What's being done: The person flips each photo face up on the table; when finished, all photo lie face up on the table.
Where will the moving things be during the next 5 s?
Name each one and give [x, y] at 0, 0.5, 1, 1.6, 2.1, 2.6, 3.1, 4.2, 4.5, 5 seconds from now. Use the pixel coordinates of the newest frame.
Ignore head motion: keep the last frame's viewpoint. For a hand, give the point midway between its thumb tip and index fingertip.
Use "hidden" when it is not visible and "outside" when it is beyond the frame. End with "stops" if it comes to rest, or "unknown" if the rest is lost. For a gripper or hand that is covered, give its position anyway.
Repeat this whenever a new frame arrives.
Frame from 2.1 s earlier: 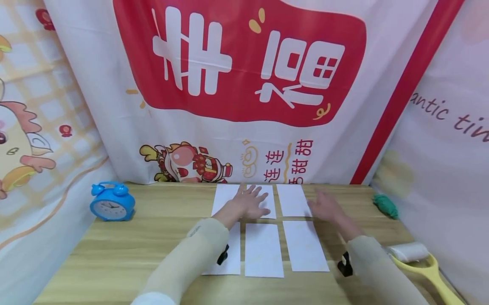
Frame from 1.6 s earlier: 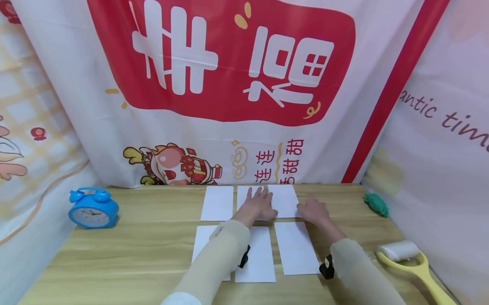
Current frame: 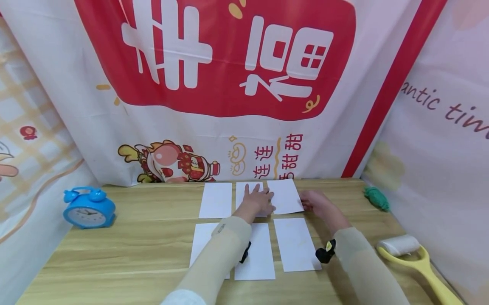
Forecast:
left hand: [270, 200] [271, 200] [279, 188] [272, 175] [269, 182] [273, 183] [277, 197] [274, 194] [254, 192] [234, 198]
right hand: [294, 195] [297, 203] [305, 195] [294, 195] [281, 201] [284, 204] [287, 204] [288, 195] [271, 186] [251, 191]

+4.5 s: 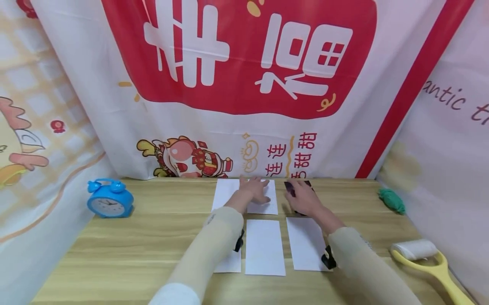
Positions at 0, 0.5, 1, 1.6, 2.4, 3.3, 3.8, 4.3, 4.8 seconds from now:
pink sunset silhouette photo, white back: [263, 197] [263, 197] [263, 197] [262, 196] [262, 196] [266, 191] [261, 194] [259, 185] [261, 192]
left hand: [266, 190] [246, 195] [244, 197] [244, 197] [245, 197] [257, 177] [252, 168] [246, 175] [246, 181]
right hand: [283, 185] [263, 189] [272, 183] [275, 186] [274, 199] [279, 187] [267, 186] [256, 192] [254, 202]

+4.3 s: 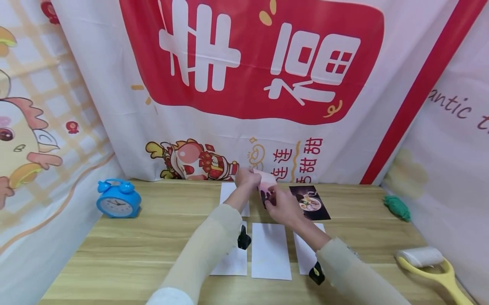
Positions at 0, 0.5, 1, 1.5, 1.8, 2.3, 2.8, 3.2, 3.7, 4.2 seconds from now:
pink sunset silhouette photo, white back: [266, 188] [268, 195] [269, 199] [270, 200] stops
left hand: [253, 178] [252, 184] [255, 188] [258, 201] [259, 202] [260, 202] [260, 203] [259, 200] [237, 196] [222, 200]
right hand: [263, 195] [260, 205] [263, 210] [265, 210] [266, 211] [267, 211] [267, 211] [266, 208] [244, 197] [239, 190]

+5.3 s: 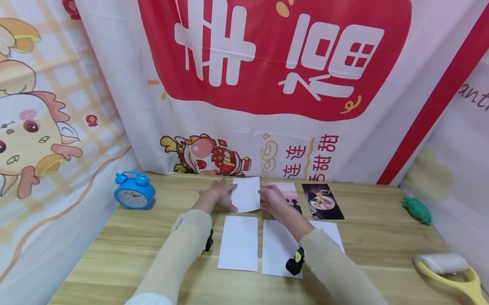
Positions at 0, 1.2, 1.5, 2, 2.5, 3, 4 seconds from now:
right hand: [258, 188] [258, 199] [260, 192] [254, 190] [239, 195] [235, 195] [233, 207]

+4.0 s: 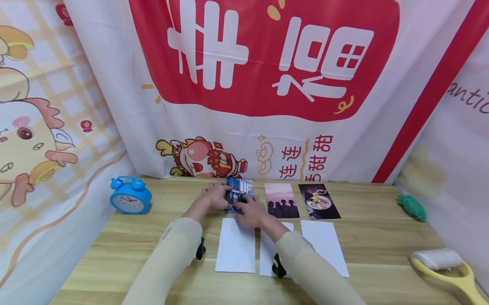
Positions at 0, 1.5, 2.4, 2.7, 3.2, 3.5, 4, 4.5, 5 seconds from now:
light group photo, white back: [324, 247] [324, 247] [324, 247] [324, 247] [324, 247] [324, 247] [327, 248] [328, 248] [345, 240]
left hand: [229, 196] [245, 188] [317, 251] [316, 251] [316, 252] [316, 252] [316, 252] [316, 252] [335, 231]
right hand: [230, 208] [286, 188] [341, 232] [342, 233] [342, 235] [345, 235] [341, 238] [339, 258] [356, 245]

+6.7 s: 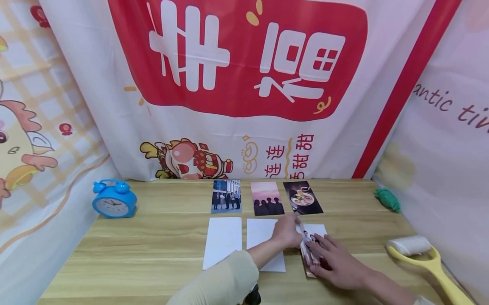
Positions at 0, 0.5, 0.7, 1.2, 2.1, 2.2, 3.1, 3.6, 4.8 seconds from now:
photo with white back: [265, 245] [265, 245] [265, 245] [265, 245] [265, 245] [265, 245] [268, 243] [274, 241] [278, 241]
left hand: [295, 230] [293, 242] [292, 243] [288, 232] [258, 249] [258, 249] [260, 249] [268, 242] [267, 208]
right hand: [302, 252] [307, 252] [309, 252] [298, 227] [280, 227] [280, 228] [282, 231] [286, 244] [279, 236]

